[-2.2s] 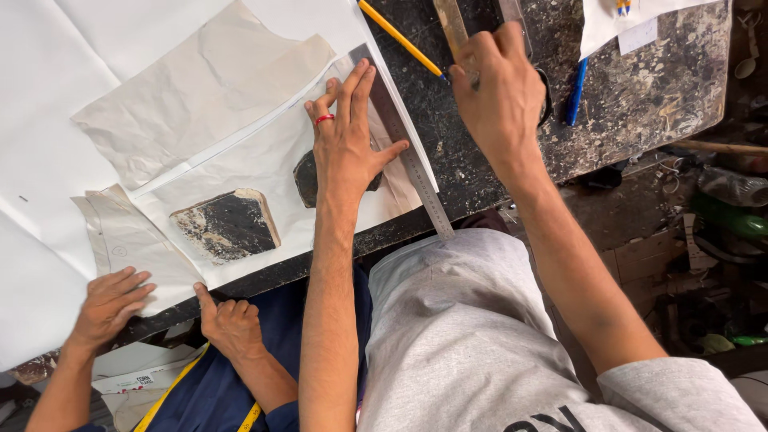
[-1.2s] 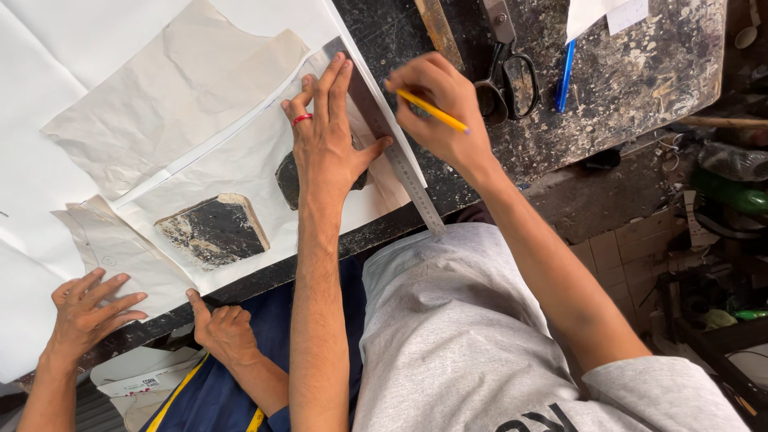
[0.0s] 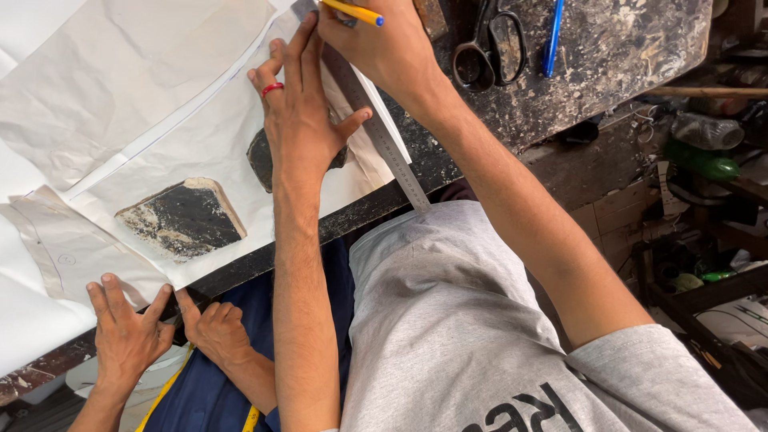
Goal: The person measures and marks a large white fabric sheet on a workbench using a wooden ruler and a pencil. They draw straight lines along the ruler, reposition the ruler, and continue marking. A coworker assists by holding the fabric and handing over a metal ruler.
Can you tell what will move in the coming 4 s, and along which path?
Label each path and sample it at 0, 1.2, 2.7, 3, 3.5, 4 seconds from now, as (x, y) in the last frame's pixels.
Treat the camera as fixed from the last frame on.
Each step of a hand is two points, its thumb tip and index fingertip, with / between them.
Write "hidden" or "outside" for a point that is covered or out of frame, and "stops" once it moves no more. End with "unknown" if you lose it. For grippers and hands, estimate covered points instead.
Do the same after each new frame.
yellow pen with blue tip: (352, 11) (348, 14) (373, 21) (351, 27) (377, 68) (475, 206)
right hand: (320, 13)/(327, 12) (319, 16)/(322, 8) (342, 25)/(347, 19) (331, 37)/(334, 22) (353, 69)/(362, 58) (449, 208)/(452, 202)

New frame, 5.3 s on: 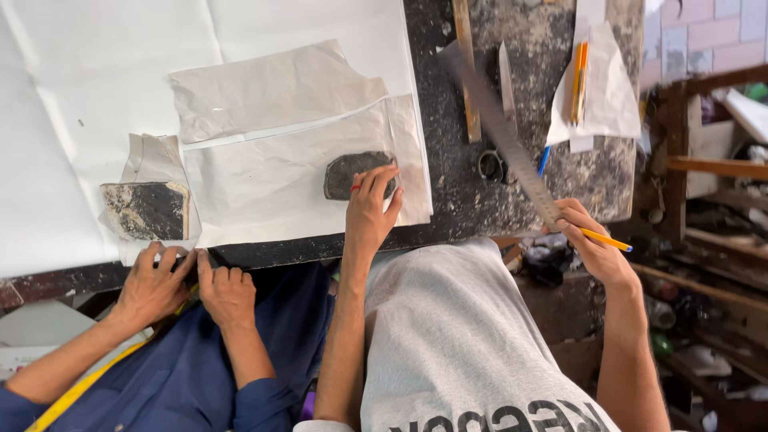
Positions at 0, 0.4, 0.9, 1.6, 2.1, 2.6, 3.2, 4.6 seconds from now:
yellow pen with blue tip: (601, 239) (559, 153) (618, 137) (666, 173) (653, 184) (617, 157) (559, 157) (494, 118)
metal ruler: (502, 134) (439, 124) (498, 94) (623, 102) (601, 81) (547, 55) (466, 98) (395, 129)
left hand: (397, 185)/(395, 166) (357, 177)/(345, 160) (378, 175)/(362, 159) (316, 204)/(298, 196) (295, 225)/(265, 219) (295, 224)/(266, 216) (306, 230)/(284, 225) (335, 172)/(319, 155)
right hand: (559, 224)/(544, 227) (530, 156)/(518, 156) (582, 133)/(580, 128) (633, 152)/(621, 160) (624, 166)/(625, 177) (587, 143)/(579, 155) (534, 150)/(525, 152) (500, 117)/(482, 119)

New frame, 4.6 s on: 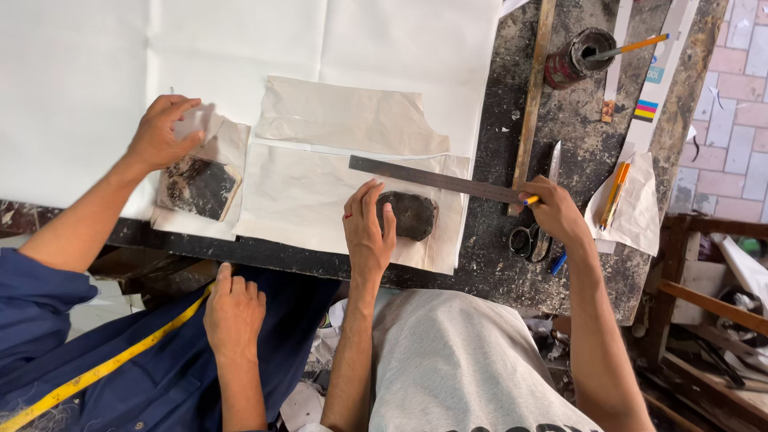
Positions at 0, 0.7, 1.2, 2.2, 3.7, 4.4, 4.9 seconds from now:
yellow pen with blue tip: (530, 199) (512, 156) (501, 151) (501, 152) (517, 139) (496, 167) (503, 170)
metal ruler: (438, 180) (434, 178) (424, 173) (425, 174) (432, 169) (435, 174) (425, 168)
left hand: (383, 203)/(375, 184) (421, 205)/(412, 178) (434, 208)/(416, 177) (439, 215)/(421, 181) (446, 204)/(427, 173) (406, 207)/(388, 177) (387, 253)/(379, 227)
right hand: (536, 200)/(519, 196) (507, 176)/(520, 188) (493, 175)/(515, 184) (492, 174)/(517, 180) (501, 166)/(530, 159) (504, 177)/(514, 160) (510, 183)/(522, 173)

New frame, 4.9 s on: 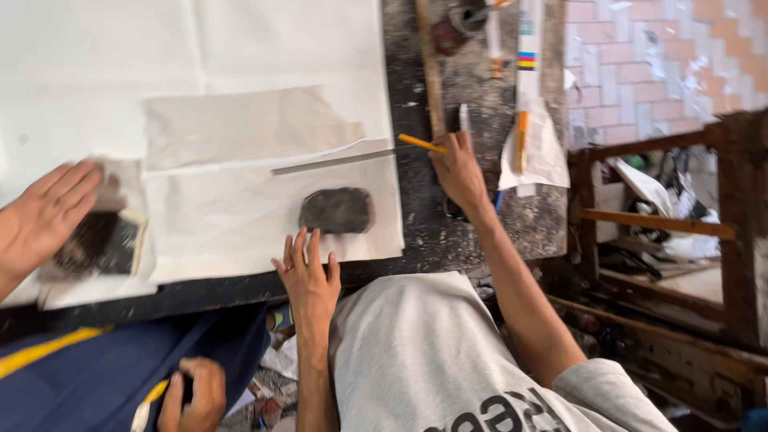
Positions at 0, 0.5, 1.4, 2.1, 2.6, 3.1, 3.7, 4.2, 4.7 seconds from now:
yellow pen with blue tip: (421, 143) (482, 160) stops
black-handled tailor's scissors: (461, 170) (461, 170) (461, 170) (475, 168) (449, 190) (208, 155) (152, 161) (146, 160) (143, 158)
left hand: (334, 253)/(318, 230) (329, 246)/(312, 223) (298, 235)/(271, 221) (159, 197)/(130, 184) (146, 172)/(91, 141) (152, 178)/(104, 149) (154, 174)/(114, 154) stops
right hand: (432, 154)/(440, 142) (479, 178)/(496, 169) (456, 195)/(463, 193) (473, 188)/(483, 187) (461, 218)/(467, 217) (276, 205)/(306, 186) (237, 207)/(260, 178) (234, 197)/(259, 173) (235, 188)/(257, 173)

